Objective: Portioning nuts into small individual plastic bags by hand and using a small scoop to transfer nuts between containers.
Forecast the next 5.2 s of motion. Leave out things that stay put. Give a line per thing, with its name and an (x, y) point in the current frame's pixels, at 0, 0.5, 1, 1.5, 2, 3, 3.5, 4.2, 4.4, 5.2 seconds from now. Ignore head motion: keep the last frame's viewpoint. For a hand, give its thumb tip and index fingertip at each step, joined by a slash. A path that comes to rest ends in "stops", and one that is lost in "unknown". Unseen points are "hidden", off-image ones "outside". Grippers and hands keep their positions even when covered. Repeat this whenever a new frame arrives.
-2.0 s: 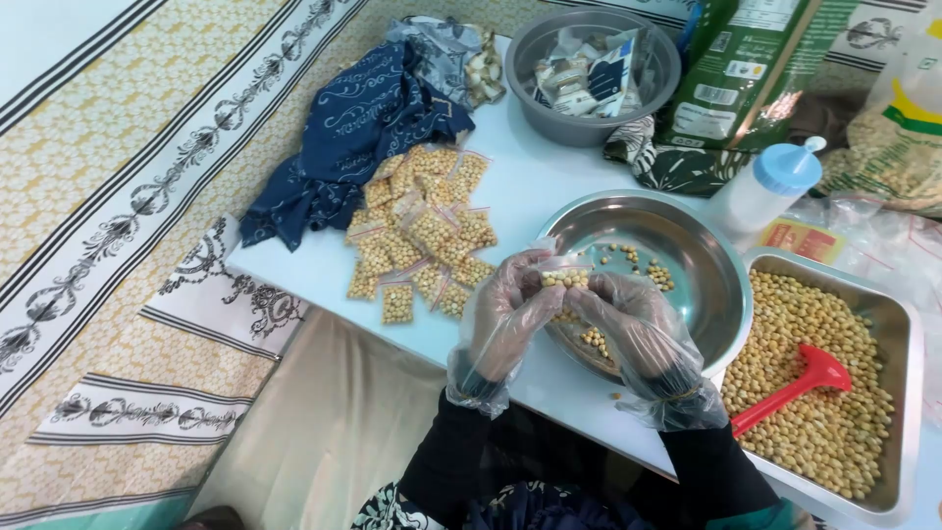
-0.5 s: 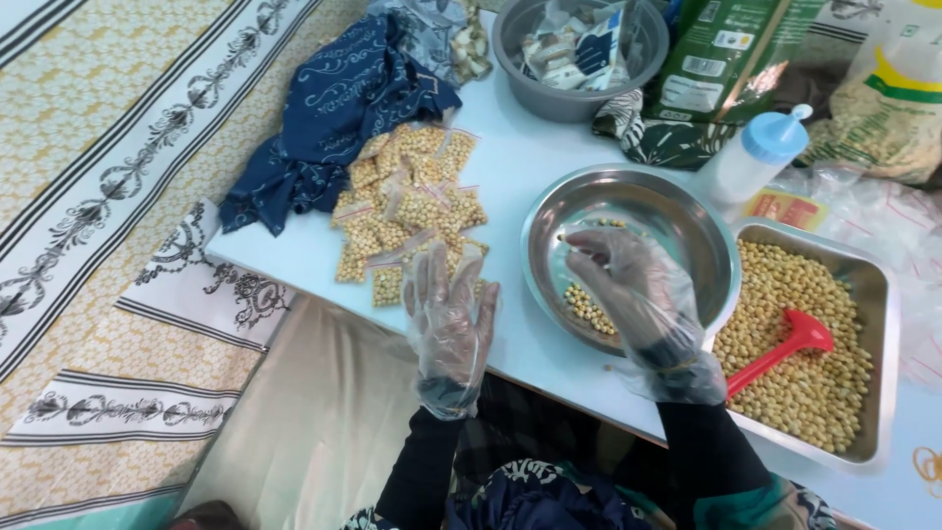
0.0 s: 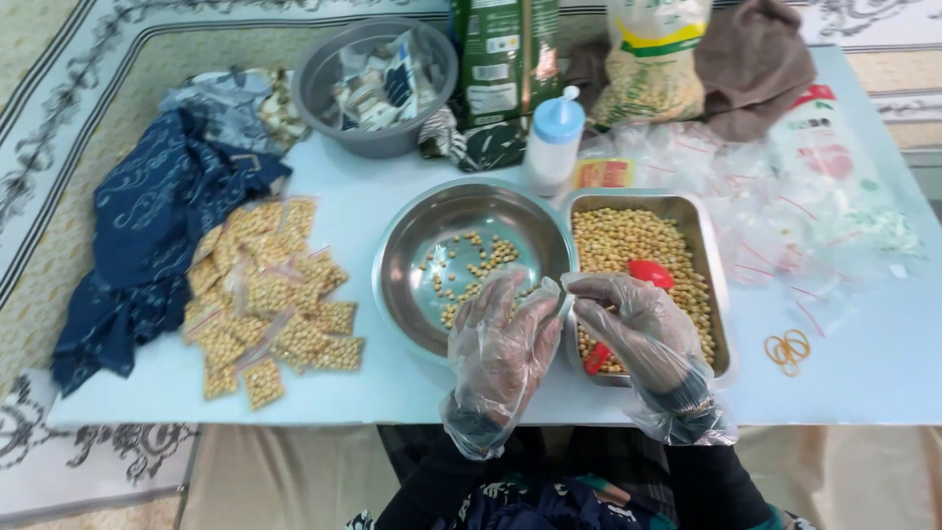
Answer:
small zip bag of chickpeas: hidden (815, 259) (817, 267) (693, 249) (589, 265) (421, 277) (402, 288) (409, 288) (424, 294) (442, 304)
left hand: (557, 315)/(554, 297) (714, 302)/(718, 282) (696, 299)/(710, 276) (702, 286)/(691, 233) (614, 304)/(588, 248) (460, 281)/(421, 244) (437, 284)/(398, 254) (449, 287)/(410, 253) (462, 297)/(427, 259) (472, 321)/(449, 281)
right hand: (577, 306)/(567, 289) (774, 284)/(776, 273) (802, 275)/(784, 289) (689, 274)/(683, 290) (596, 276)/(592, 285) (528, 308)/(521, 296) (477, 298)/(473, 279) (462, 346)/(469, 332) (481, 357)/(477, 319) (469, 302)/(475, 284)

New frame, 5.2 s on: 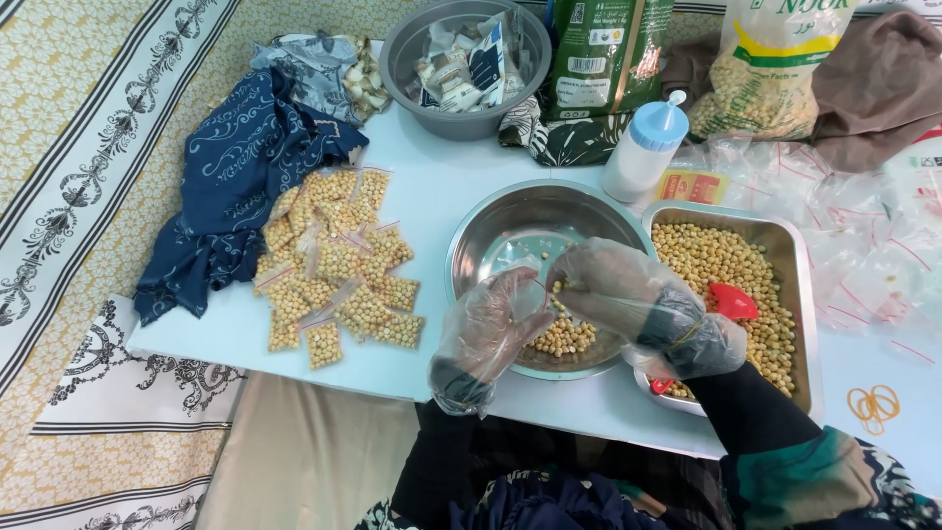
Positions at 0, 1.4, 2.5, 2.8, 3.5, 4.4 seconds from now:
left hand: (556, 322)/(537, 276) (535, 316)/(511, 272) (563, 327)/(543, 283) (552, 323)/(533, 280) (546, 323)/(529, 279) (555, 327)/(540, 285)
right hand: (548, 300)/(555, 282) (554, 356)/(549, 321) (541, 300)/(537, 283) (564, 288)/(561, 255) (560, 324)/(572, 315) (560, 297)/(552, 281)

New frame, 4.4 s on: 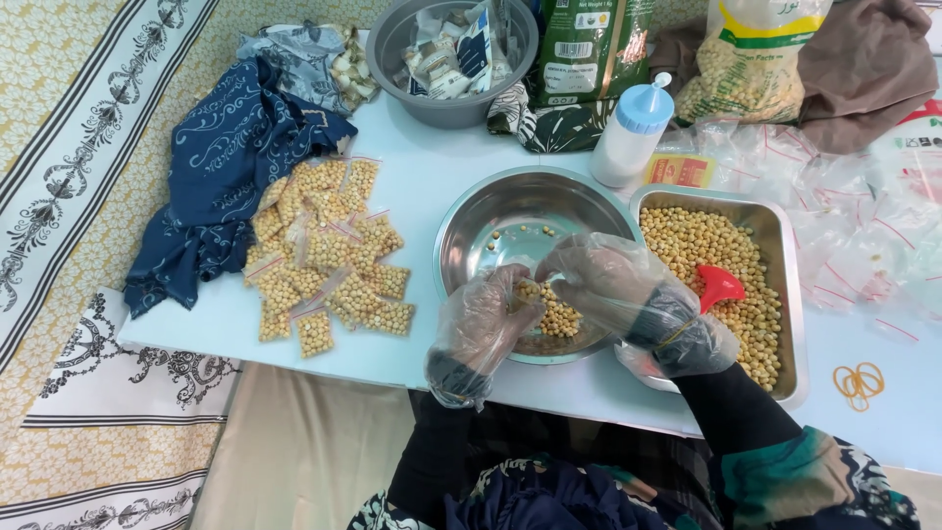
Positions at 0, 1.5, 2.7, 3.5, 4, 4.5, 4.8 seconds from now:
small zip bag of chickpeas: (527, 291) (531, 269) (543, 264) (541, 272) stops
left hand: (544, 313)/(529, 272) (536, 294)/(530, 255) (554, 269)/(548, 263) (537, 280)/(529, 278) (544, 274)/(541, 278) (529, 264)/(532, 265) (551, 265)/(547, 262)
right hand: (548, 283)/(540, 267) (524, 287)/(529, 277) (534, 272)/(536, 271) (543, 273)/(545, 277) (545, 282)/(551, 289) (548, 267)/(546, 273) (555, 261)/(551, 267)

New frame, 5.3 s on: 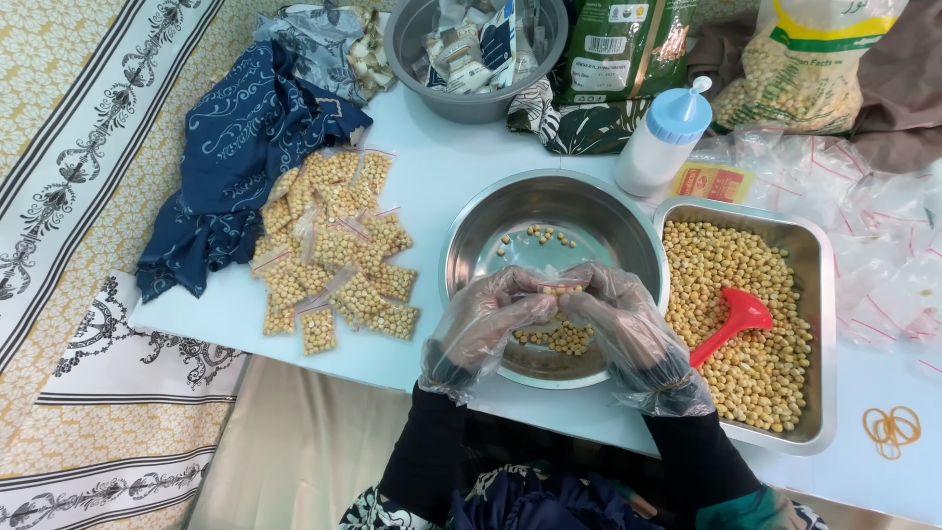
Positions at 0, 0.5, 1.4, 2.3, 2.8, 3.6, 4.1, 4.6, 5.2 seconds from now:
small zip bag of chickpeas: (556, 293) (552, 297) (551, 297) (557, 299) (558, 299) (559, 280) (556, 283) (567, 286) (560, 273)
left hand: (560, 300)/(554, 298) (557, 304)/(552, 297) (546, 279)/(545, 280) (552, 282)/(552, 290) (557, 286)/(554, 286) (552, 284)/(536, 251) (561, 293)/(541, 246) (578, 305)/(555, 258) (560, 295)/(539, 246)
right hand: (550, 301)/(548, 290) (548, 305)/(550, 296) (568, 285)/(562, 281) (568, 287)/(570, 290) (558, 300)/(563, 300) (555, 301)/(563, 303) (553, 293)/(559, 305) (561, 284)/(553, 285) (553, 280)/(563, 292)

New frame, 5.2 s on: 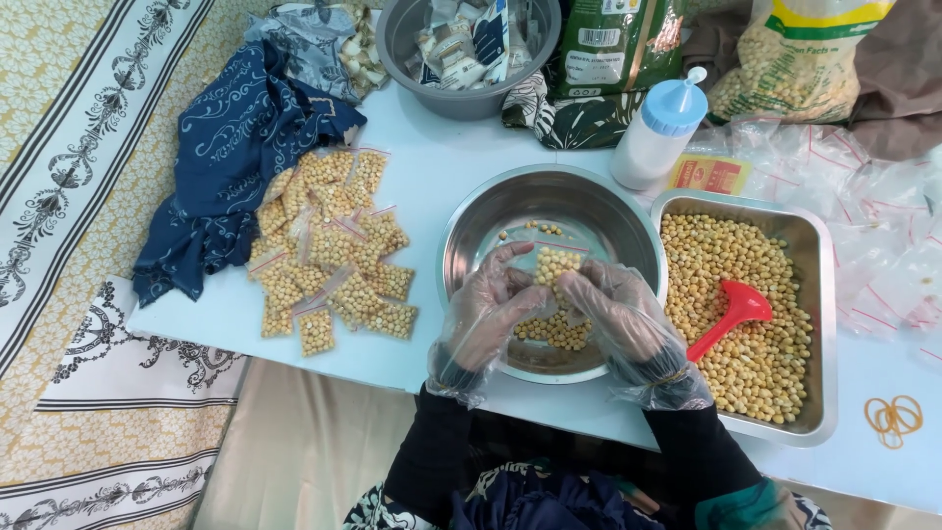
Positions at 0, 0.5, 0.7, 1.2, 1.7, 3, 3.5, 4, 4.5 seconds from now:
small zip bag of chickpeas: (556, 268) (552, 268) (552, 272) (549, 276) (542, 276) (329, 242) stops
left hand: (554, 290)/(534, 241) (544, 288)/(525, 245) (547, 288)/(529, 243) (559, 299)/(539, 252) (525, 305)/(509, 261) (316, 297)/(285, 268) (479, 279)/(483, 265) (496, 279)/(493, 272) (446, 318)/(513, 270)
right hand: (548, 275)/(559, 288) (549, 284)/(561, 305) (550, 281)/(556, 298) (545, 286)/(554, 293) (527, 294)/(536, 301) (298, 251)/(311, 228) (491, 283)/(482, 280) (578, 265)/(549, 240) (603, 288)/(580, 291)

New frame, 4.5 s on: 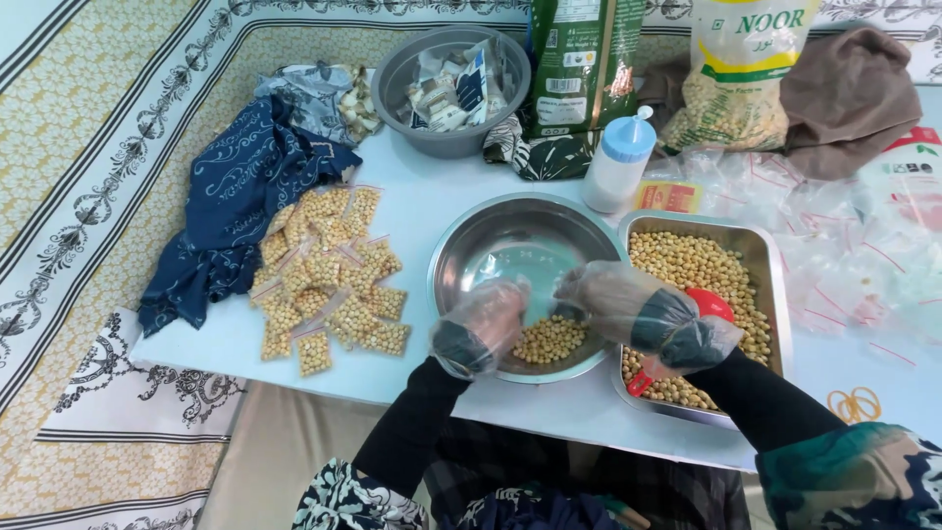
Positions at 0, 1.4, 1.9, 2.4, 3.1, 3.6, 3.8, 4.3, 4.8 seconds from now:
small clear zip bag: hidden outside (907, 283) (861, 293) (642, 294) (579, 291) (567, 301) (516, 296) (519, 309)
left hand: (444, 320)/(503, 278) (940, 322)/(924, 302) (904, 315)/(866, 278) (919, 340)/(855, 239) (656, 321)/(621, 270) (602, 313)/(577, 269) (584, 311)/(561, 275) (548, 307)/(515, 268) (548, 320)/(520, 279)
right hand: (585, 299)/(565, 304) outside (900, 282)/(918, 272) (863, 314)/(850, 303) (670, 311)/(644, 298) (578, 300)/(589, 309) (572, 291)/(575, 296) (538, 312)/(546, 293) (546, 360)/(557, 337)

